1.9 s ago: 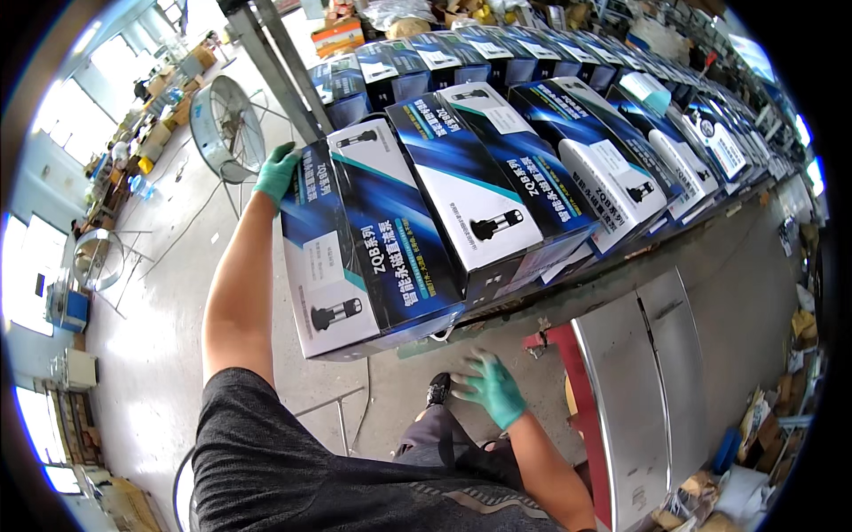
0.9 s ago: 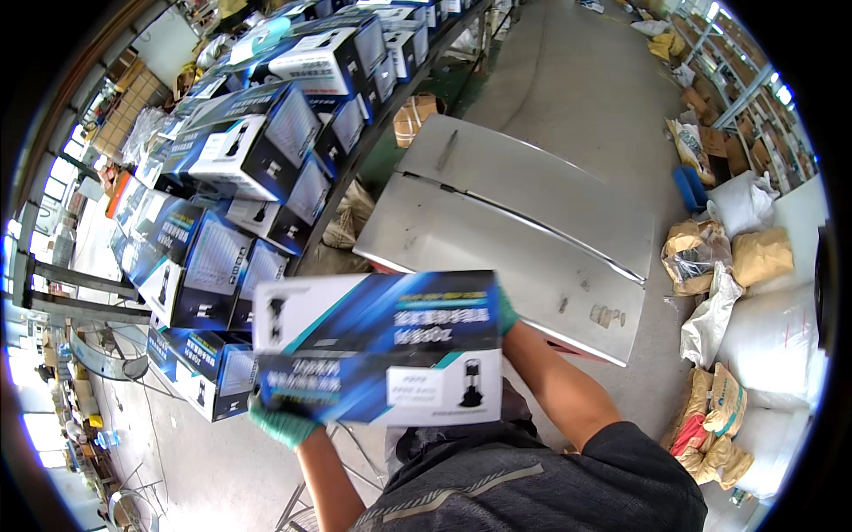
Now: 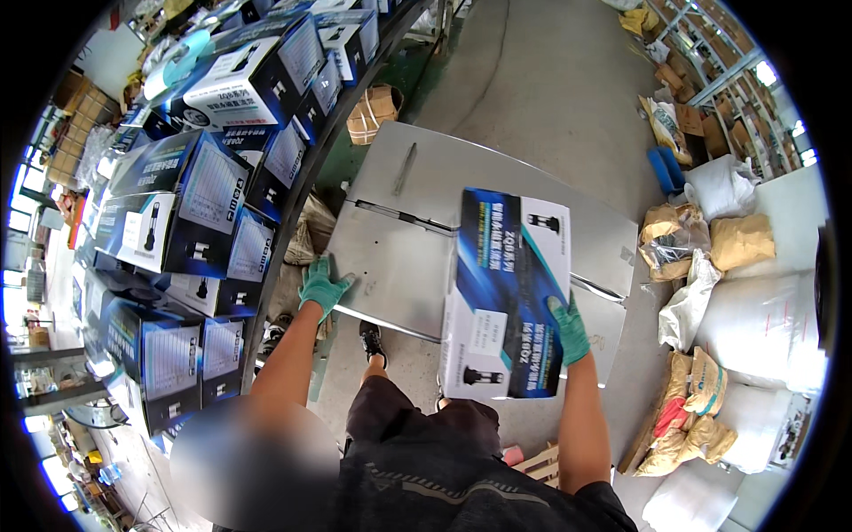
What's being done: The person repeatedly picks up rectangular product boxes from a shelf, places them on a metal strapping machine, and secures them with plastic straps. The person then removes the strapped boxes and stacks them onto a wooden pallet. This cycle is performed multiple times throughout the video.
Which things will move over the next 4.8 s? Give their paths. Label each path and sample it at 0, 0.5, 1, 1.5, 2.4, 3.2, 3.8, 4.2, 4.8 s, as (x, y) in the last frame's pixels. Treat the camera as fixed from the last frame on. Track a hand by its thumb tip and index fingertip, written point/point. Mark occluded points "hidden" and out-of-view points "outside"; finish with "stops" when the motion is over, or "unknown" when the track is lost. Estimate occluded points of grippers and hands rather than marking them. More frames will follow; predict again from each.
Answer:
blue and white pump box: (506, 293) (427, 268) (409, 260) (422, 268) (478, 262) (495, 259) (428, 271) (433, 266) (402, 273)
white plastic strap: (599, 289) (599, 289) (599, 289) (599, 289) (551, 260) (583, 239) (432, 198) (456, 196) (443, 227)
left hand: (359, 282)/(332, 252) (370, 326)/(362, 276) (361, 329)/(367, 300) (329, 316)/(341, 295) (419, 311)/(427, 271) (523, 304)/(545, 294) (382, 194)/(389, 182) (428, 187)/(422, 180) (389, 179)/(384, 171)
right hand: (549, 300)/(554, 281) (491, 292)/(516, 278) (469, 290)/(500, 274) (464, 271)/(487, 251) (603, 296)/(598, 274) (600, 217)/(596, 209) (487, 213)/(518, 213) (502, 217)/(508, 214) (572, 199)/(578, 184)

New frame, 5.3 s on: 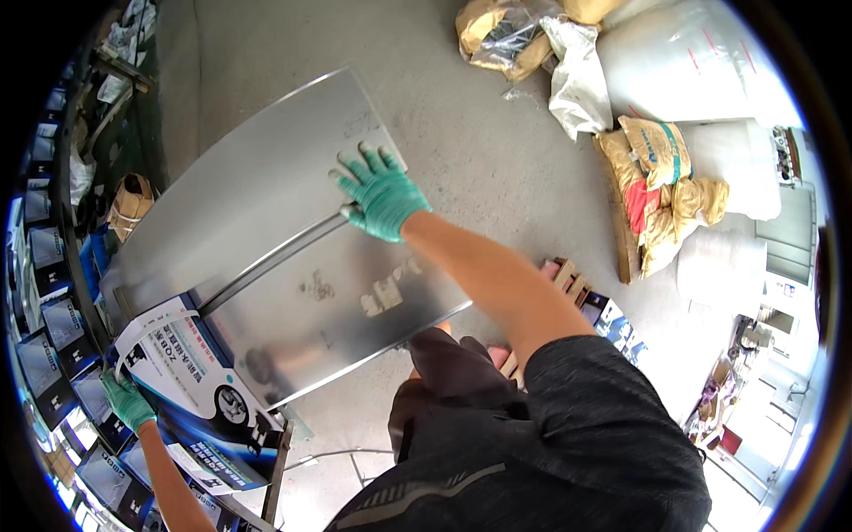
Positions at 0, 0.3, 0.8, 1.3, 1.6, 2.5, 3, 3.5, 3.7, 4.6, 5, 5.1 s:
white plastic strap: (146, 326) (219, 275) (249, 214) (213, 234) (278, 220) (261, 195) (262, 194) (262, 194) (247, 187) (285, 290) (281, 265) (288, 273)
black control knob: hidden hidden hidden (154, 225) (154, 225) (162, 245) (165, 248) (166, 250) (169, 247) hidden hidden hidden
left hand: (117, 373)/(108, 366) (177, 292)/(170, 269) (278, 209)/(263, 202) (295, 217)/(279, 202) (262, 226)/(263, 257) (278, 180)/(240, 216) (280, 179)/(241, 216) (283, 179)/(243, 215) (270, 174)/(245, 211) (365, 258)/(340, 287) (514, 331)/(498, 336) (535, 346)/(523, 349)
right hand: (345, 206)/(336, 170) (348, 204)/(338, 173) (379, 133)/(363, 139) (265, 105)/(261, 114) (202, 171)/(205, 181) (167, 244)/(169, 249) (168, 245)/(170, 249) (167, 242)/(168, 247) (182, 216)/(183, 221) (319, 243)/(315, 248) (351, 224)/(354, 198) (362, 233)/(366, 213)

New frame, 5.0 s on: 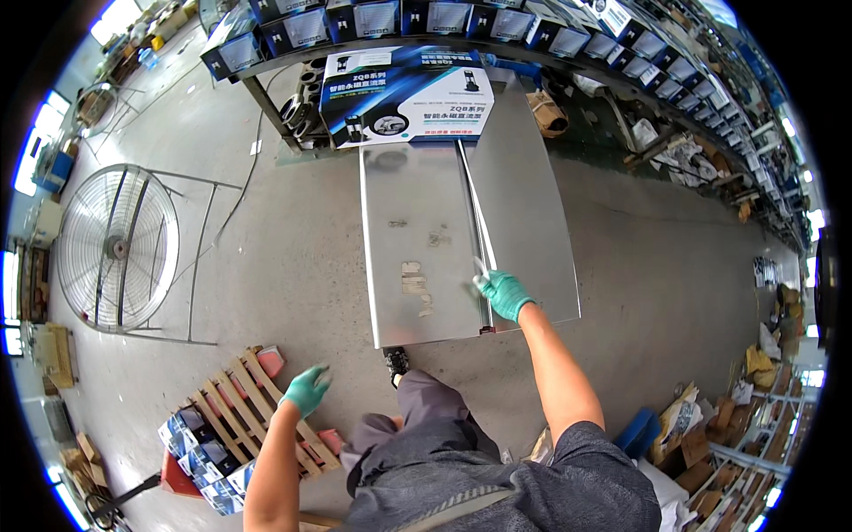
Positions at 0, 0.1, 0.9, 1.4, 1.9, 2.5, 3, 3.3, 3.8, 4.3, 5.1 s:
blue and white pump box: (406, 97) (406, 97) (406, 97) (405, 88) (411, 84) (411, 84) (410, 84) (412, 82) (412, 83) (414, 81) (411, 114)
white plastic strap: (479, 219) (472, 220) (459, 185) (477, 214) (523, 248) (449, 39) (460, 48) (461, 50) (459, 58) (462, 67) (461, 51)
left hand: (329, 378)/(326, 363) (302, 394)/(301, 383) (296, 220)/(310, 205) (397, 120)/(420, 117) (418, 140)/(437, 143) (441, 44)/(454, 48) (444, 61)/(449, 62) (457, 70)/(456, 79) (447, 84)/(452, 88) (449, 106)/(460, 110) (360, 110)/(372, 121)
right hand: (474, 280)/(488, 289) (465, 284)/(474, 293) (536, 244)/(509, 281) (515, 317)/(502, 344) (680, 418)/(681, 407) outside (484, 107)/(508, 128) stops

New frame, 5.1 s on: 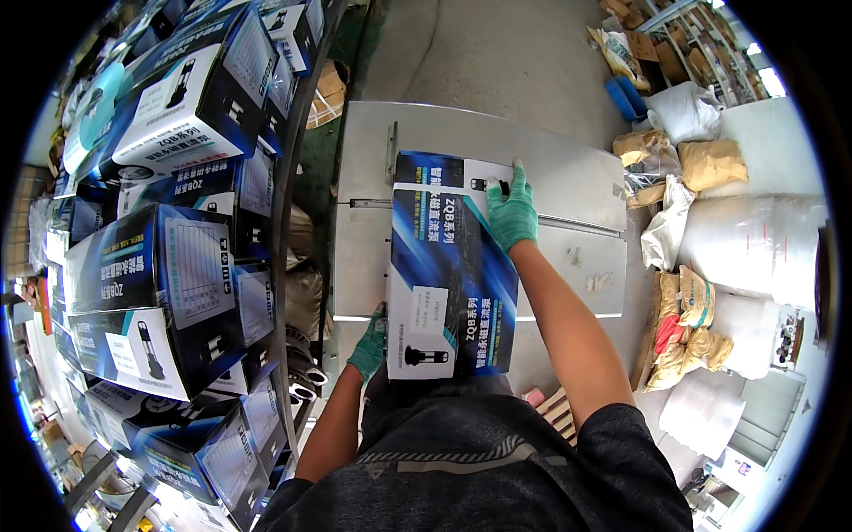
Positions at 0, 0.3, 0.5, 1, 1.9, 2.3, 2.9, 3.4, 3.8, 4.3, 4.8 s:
blue and white pump box: (453, 266) (446, 270) (430, 267) (445, 226) (422, 162) (435, 160) (429, 162) (493, 145) (467, 161) stops
white plastic strap: (439, 189) (469, 193) (464, 194) (509, 142) (466, 86) (481, 91) (472, 90) (609, 120) (481, 88) stops
white plastic strap: hidden hidden (566, 228) (566, 228) (513, 219) (514, 214) (544, 222) (565, 217) (470, 201) (467, 203) (477, 200)
left hand: (383, 321)/(385, 304) (381, 319)/(388, 311) (383, 319)/(389, 312) (367, 291)/(371, 284) (358, 219)/(344, 218) (375, 215)/(353, 210) (372, 220)/(351, 206) (487, 217)/(490, 200) (425, 204)/(420, 183) (415, 206)/(415, 182) (416, 203)/(413, 185)
right hand: (496, 184)/(521, 165) (507, 257)/(506, 242) (500, 301)/(471, 297) (524, 278)/(484, 272) (540, 234)/(534, 218) (546, 217)/(545, 206) (637, 235)/(634, 232) (524, 235)/(515, 182) (520, 205)/(513, 198) (513, 218)/(504, 217) (545, 205)/(545, 211)

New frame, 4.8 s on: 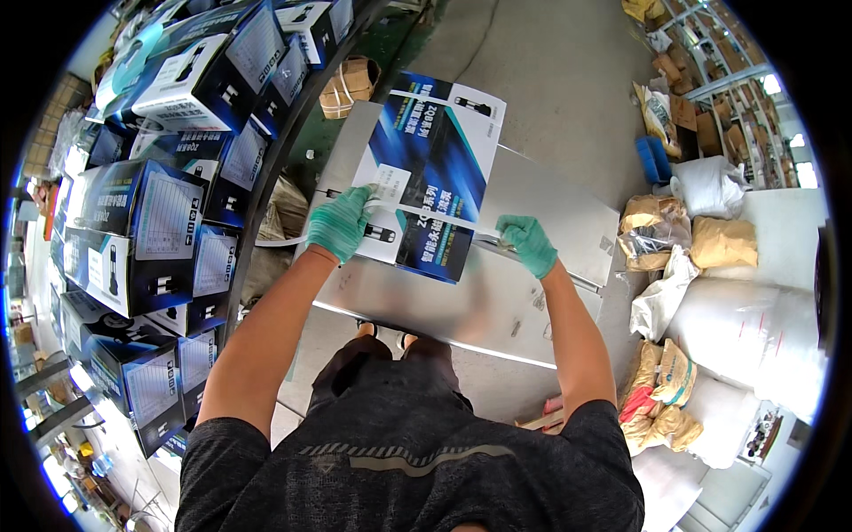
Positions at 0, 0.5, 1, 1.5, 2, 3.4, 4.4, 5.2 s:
blue and white pump box: (426, 177) (410, 171) (406, 170) (407, 168) (405, 168) (420, 178) (444, 314) (500, 460)
white plastic strap: (443, 102) (424, 100) (422, 98) (421, 99) (420, 98) (426, 98) (496, 333) (512, 480)
white plastic strap: (429, 214) (345, 193) (335, 186) (351, 190) (364, 191) (413, 209) (393, 289) (492, 449)
left hand: (367, 205)/(369, 188) (296, 208)/(295, 203) (301, 182)/(309, 174) (318, 191)/(322, 185) (341, 202)/(348, 192) (351, 204)/(344, 193) (419, 182)/(430, 201) (544, 393)/(541, 394)
right hand: (502, 233)/(500, 239) (415, 200)/(406, 186) (401, 194)/(401, 169) (403, 194)/(404, 173) (403, 193)/(403, 172) (437, 104)/(465, 84) (488, 359)/(468, 341) (505, 478)/(500, 464)

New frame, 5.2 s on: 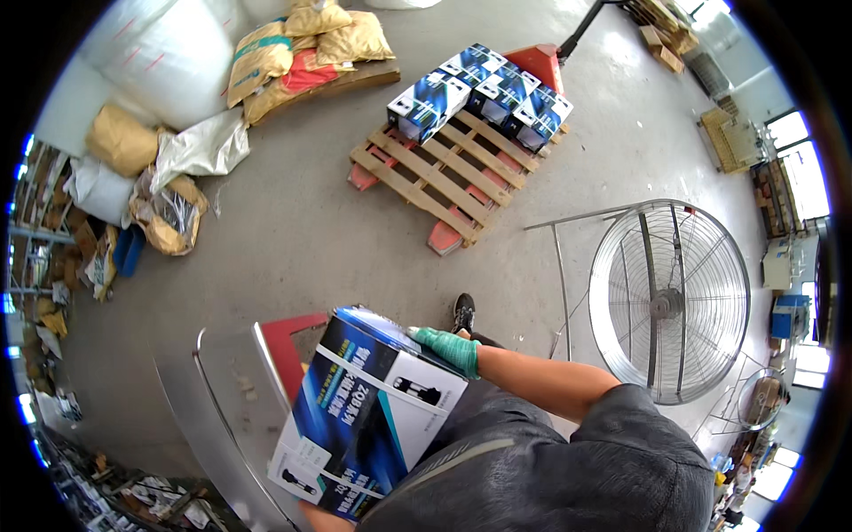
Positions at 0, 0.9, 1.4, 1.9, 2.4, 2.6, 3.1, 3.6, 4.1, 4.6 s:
blue and white pump box: (366, 412) (460, 150) (467, 123) (463, 126) (466, 128) (463, 124) (463, 124) (463, 124) hidden hidden
white plastic strap: (379, 384) (487, 134) (482, 104) (476, 107) (481, 108) (477, 108) (477, 108) hidden hidden hidden
white plastic strap: (339, 480) (434, 180) (455, 139) (447, 144) (453, 145) (455, 135) (455, 135) hidden hidden hidden
left hand: (278, 424)/(287, 403) (393, 164)/(402, 159) (409, 144)/(422, 143) (398, 91)/(385, 87) (416, 93)/(411, 87) (409, 143)/(403, 141) (401, 399)/(399, 402) (409, 447)/(395, 454) (241, 450)/(239, 463) (239, 473)/(245, 482)
right hand: (408, 330)/(395, 347) (513, 141)/(506, 144) (509, 119)/(511, 121) (478, 133)/(484, 146) (482, 134)/(489, 148) (476, 146)/(484, 154) (481, 178)/(485, 182) (396, 217)/(401, 220) (201, 259)/(205, 261) (183, 422)/(190, 420)

